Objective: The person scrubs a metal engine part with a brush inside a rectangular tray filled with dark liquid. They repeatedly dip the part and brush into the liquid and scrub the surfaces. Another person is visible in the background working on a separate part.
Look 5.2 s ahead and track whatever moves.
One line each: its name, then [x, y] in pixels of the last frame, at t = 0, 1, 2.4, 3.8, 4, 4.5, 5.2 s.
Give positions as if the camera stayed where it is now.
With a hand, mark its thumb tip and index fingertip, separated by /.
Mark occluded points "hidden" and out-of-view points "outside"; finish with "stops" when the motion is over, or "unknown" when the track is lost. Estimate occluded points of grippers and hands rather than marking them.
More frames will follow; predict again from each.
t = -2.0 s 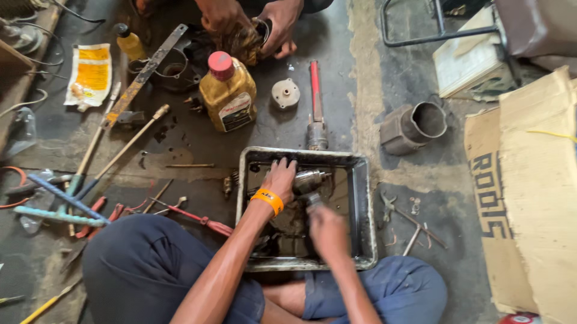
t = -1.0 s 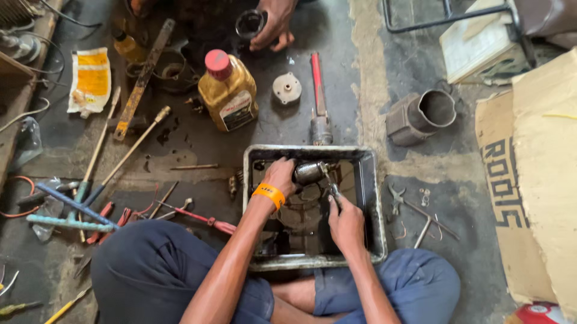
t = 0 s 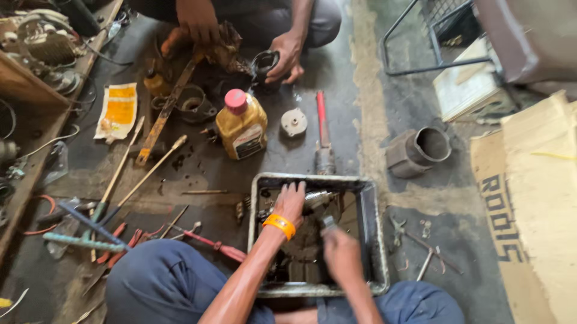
cylindrical metal motor armature with shaft: [303, 203] [306, 199] [308, 240] [307, 214] [311, 211] [320, 246] [314, 245]
small dark-handled scrubbing brush: [327, 220] [333, 219] [345, 232] [354, 251] [357, 251] [369, 249] [368, 254]
left hand: [299, 215]/[300, 185] [296, 203]/[299, 188] [303, 264]/[307, 234] [294, 243]/[298, 215] [296, 238]/[298, 210] [337, 239]/[351, 233] [311, 234]/[321, 220]
right hand: [327, 234]/[323, 231] [331, 230]/[329, 228] [342, 240]/[341, 242] [350, 262]/[348, 253] [354, 264]/[350, 260] [366, 257]/[362, 258] [366, 265]/[362, 259]

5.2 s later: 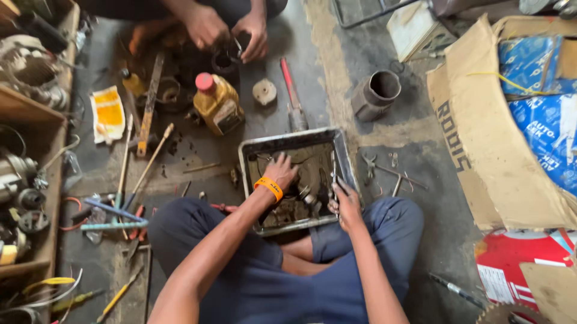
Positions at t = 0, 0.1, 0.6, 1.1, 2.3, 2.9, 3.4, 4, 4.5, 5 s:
cylindrical metal motor armature with shaft: [294, 186] [294, 185] [279, 171] [283, 170] [279, 169] [277, 164] stops
small dark-handled scrubbing brush: [334, 180] [334, 178] [320, 177] [304, 185] [318, 163] [305, 163] [307, 163] [308, 165] [310, 159] [311, 159]
left hand: [290, 178]/[296, 166] [286, 179]/[288, 163] [276, 179]/[271, 158] [277, 182]/[275, 159] [288, 171]/[283, 157] [289, 172]/[284, 151] [290, 170]/[284, 151] [288, 167]/[288, 148] stops
right hand: [334, 188]/[331, 186] [333, 184]/[330, 181] [323, 180]/[321, 179] [307, 187]/[313, 185] [322, 174]/[322, 172] [313, 169]/[313, 168] [311, 170]/[312, 170] [313, 170]/[311, 170] [315, 167]/[314, 164] [316, 168]/[317, 165]

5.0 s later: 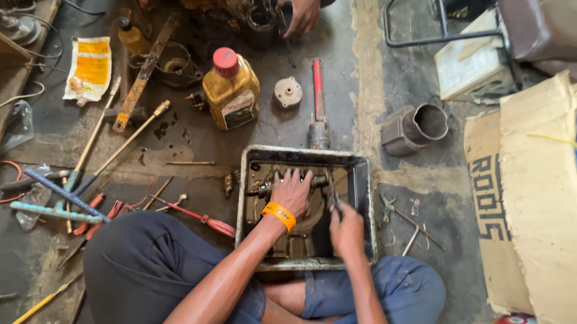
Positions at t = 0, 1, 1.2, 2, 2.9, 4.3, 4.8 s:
small dark-handled scrubbing brush: [334, 195] [340, 211] [339, 195] [322, 197] [332, 191] [336, 194] [334, 202]
left hand: [306, 198]/[308, 173] [302, 190]/[305, 174] [301, 191]/[305, 170] [300, 188]/[300, 172] [299, 192]/[300, 171] [301, 193]/[307, 172] [298, 188]/[295, 162]

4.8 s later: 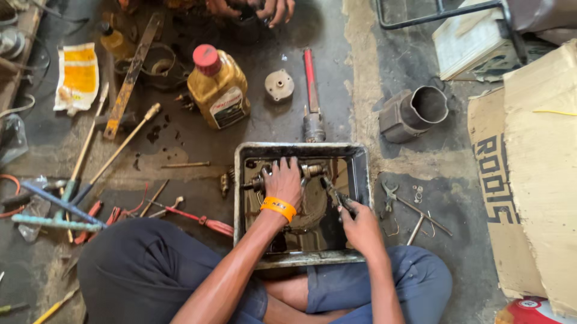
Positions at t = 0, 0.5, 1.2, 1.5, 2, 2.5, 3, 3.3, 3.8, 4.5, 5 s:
cylindrical metal motor armature with shaft: [283, 177] [282, 177] [284, 188] [282, 189] [287, 185] [286, 182] [288, 187] [285, 180] [285, 182] stops
small dark-handled scrubbing brush: [334, 194] [328, 203] [332, 192] [331, 190] [332, 190] [329, 187] [330, 191] [332, 181] [333, 182] [325, 196] [323, 192]
left hand: [298, 182]/[292, 156] [289, 178]/[293, 163] [300, 187]/[305, 166] [298, 191]/[300, 173] [300, 189]/[299, 167] [300, 190]/[298, 169] [299, 183]/[302, 165] [300, 185]/[300, 169] [298, 189]/[298, 167] [303, 179]/[301, 160] [295, 183]/[296, 160]
right hand: [342, 207]/[342, 203] [338, 214]/[338, 210] [334, 207]/[333, 203] [335, 207]/[336, 203] [329, 205]/[327, 202] [326, 203]/[325, 203] [332, 203]/[332, 199] stops

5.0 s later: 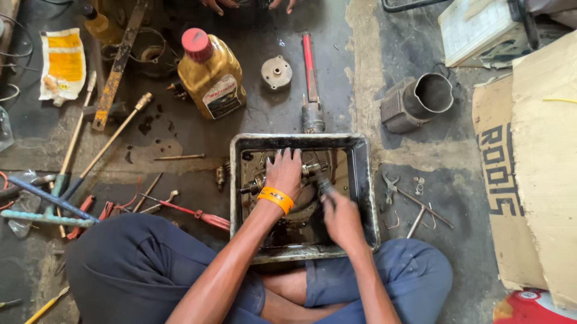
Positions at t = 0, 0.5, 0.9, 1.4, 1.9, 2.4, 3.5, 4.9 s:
small dark-handled scrubbing brush: [324, 185] [328, 180] [329, 184] [323, 192] [326, 188] [324, 189] [329, 187] [329, 199]
right hand: [331, 195]/[330, 191] [332, 192]/[332, 184] [332, 196]/[330, 193] [326, 194]/[326, 189] [332, 195]/[329, 193] [328, 195]/[327, 188] [330, 194]/[328, 190] [335, 211]/[336, 207]

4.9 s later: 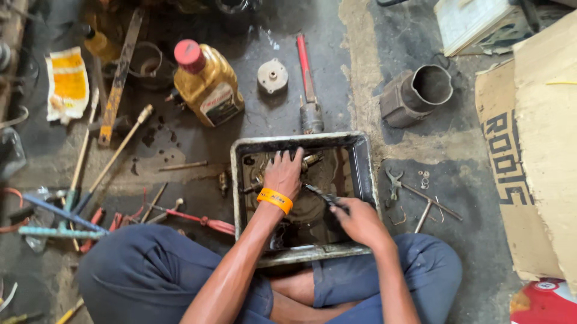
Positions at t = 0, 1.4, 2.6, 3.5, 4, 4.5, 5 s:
cylindrical metal motor armature with shaft: [283, 174] [285, 171] [284, 178] [281, 174] [284, 182] stops
small dark-handled scrubbing brush: [326, 198] [330, 171] [322, 183] [328, 169] [324, 187] [317, 188] [334, 183]
left hand: [295, 172]/[297, 147] [297, 177]/[297, 152] [298, 178]/[294, 148] [300, 182]/[294, 168] [304, 182]/[299, 167] [301, 184]/[299, 165] [299, 182]/[293, 152]
right hand: [333, 210]/[334, 205] [331, 189]/[330, 188] [324, 189]/[323, 183] [330, 189]/[330, 188] [324, 194]/[323, 187] [323, 194]/[324, 191] [338, 189]/[341, 185]

